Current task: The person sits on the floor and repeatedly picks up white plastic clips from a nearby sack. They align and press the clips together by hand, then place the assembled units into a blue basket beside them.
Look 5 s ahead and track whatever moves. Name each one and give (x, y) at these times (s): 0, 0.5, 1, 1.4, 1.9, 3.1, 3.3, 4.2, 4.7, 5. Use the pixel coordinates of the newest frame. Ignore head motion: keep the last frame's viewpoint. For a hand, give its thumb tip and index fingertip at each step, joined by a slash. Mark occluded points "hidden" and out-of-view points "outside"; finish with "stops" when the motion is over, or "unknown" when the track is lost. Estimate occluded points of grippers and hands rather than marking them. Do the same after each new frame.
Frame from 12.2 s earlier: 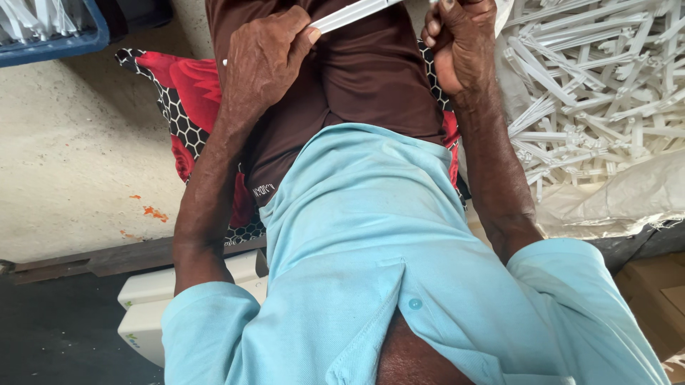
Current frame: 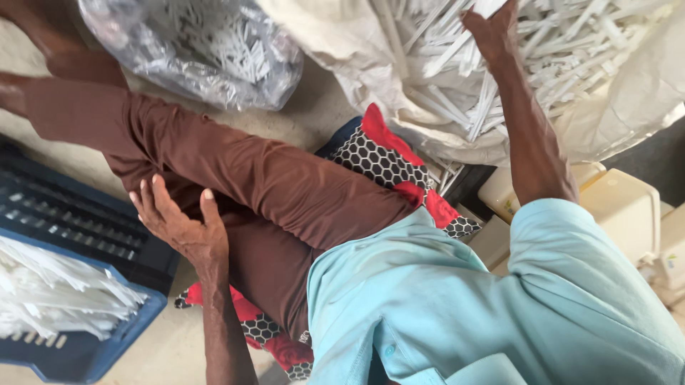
bunch of long white plastic clips: (478, 16) (281, 189) (232, 298) (241, 279) (267, 244) (269, 249) (269, 249) (272, 244) stops
long white plastic clip: hidden (329, 198) (347, 201) (280, 266) hidden hidden hidden hidden hidden hidden
small white plastic insert: hidden hidden hidden hidden (335, 158) (353, 157) (354, 162) (341, 167) stops
left hand: (209, 190)/(157, 174) (302, 188)/(293, 152) (212, 284)/(215, 269) (258, 266)/(243, 256) (290, 250)/(269, 233) (279, 240)/(266, 239) (280, 239)/(267, 238) (280, 233)/(271, 235) (285, 233)/(272, 236) (280, 233)/(274, 240)
right hand: (463, 12)/outside (319, 212)/(300, 190) (354, 216)/(320, 194) (299, 275)/(274, 265) (334, 159)/(329, 144) (355, 157)/(351, 146) (353, 157)/(348, 150) (345, 165)/(348, 158) (346, 170)/(347, 163) (342, 162)/(347, 157)

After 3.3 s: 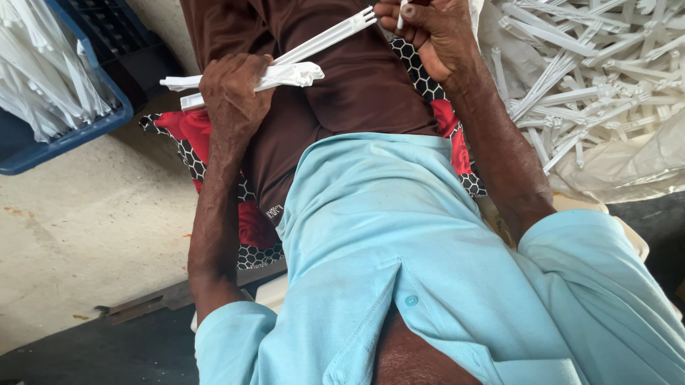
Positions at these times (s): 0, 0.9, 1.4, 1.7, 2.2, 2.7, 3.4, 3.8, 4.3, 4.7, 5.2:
bunch of long white plastic clips: (262, 75) (267, 77) (269, 78) (269, 79) (270, 78) (270, 78) (274, 78) (274, 74) (277, 71) stops
small white plastic insert: (402, 13) (384, 17) (384, 20) (379, 21) (380, 23) (382, 26) (385, 28) (390, 24) (394, 22) (394, 18) (397, 17)
left hand: (280, 70)/(266, 60) (281, 67)/(271, 64) (287, 69)/(272, 66) (282, 66)/(272, 71) (280, 63)/(271, 72) (278, 66)/(274, 68) (277, 63)/(277, 65) stops
right hand: (405, 2)/outside (390, 14)/(396, 11) (388, 21)/(392, 18) (386, 14)/(391, 21) (385, 12)/(391, 23) (387, 24)/(400, 32) (393, 21)/(400, 41) (397, 20)/(403, 36) (399, 19)/(405, 31) (400, 5)/(411, 29) (405, 4)/(415, 27)

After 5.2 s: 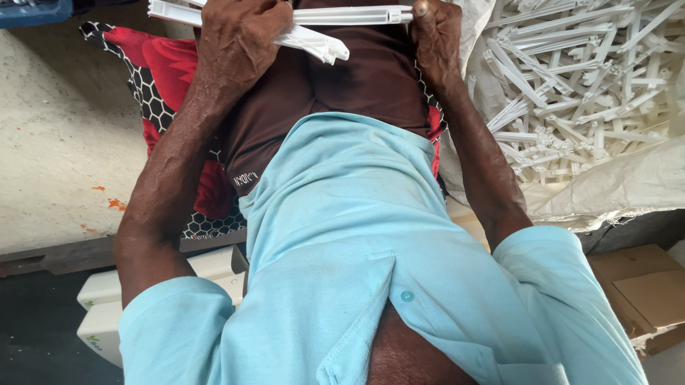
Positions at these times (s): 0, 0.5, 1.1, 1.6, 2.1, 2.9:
left hand: (269, 18)/(278, 14) (269, 17)/(275, 21) (273, 26)/(277, 22) (270, 29)/(278, 22) (268, 32)/(278, 25) (273, 35)/(278, 25)

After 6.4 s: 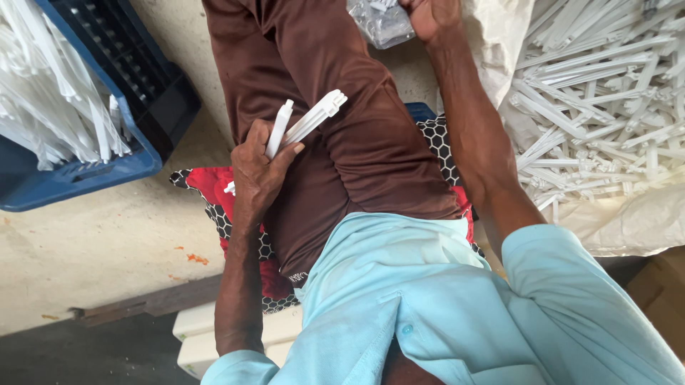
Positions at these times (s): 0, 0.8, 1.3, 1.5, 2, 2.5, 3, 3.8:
bunch of long white plastic clips: (287, 135) (316, 189) (329, 197) (329, 190) (328, 164) (327, 167) (325, 163) (319, 160)
handful of small white plastic inserts: hidden (444, 98) (448, 148) (451, 156) (447, 154) (436, 153) (434, 152) (426, 154)
left hand: (298, 143)/(276, 140) (325, 187)/(313, 180) (342, 193)/(338, 189) (343, 191)/(332, 181) (344, 162)/(329, 165) (342, 166)/(323, 168) (346, 161)/(318, 170) (332, 163)/(310, 166)

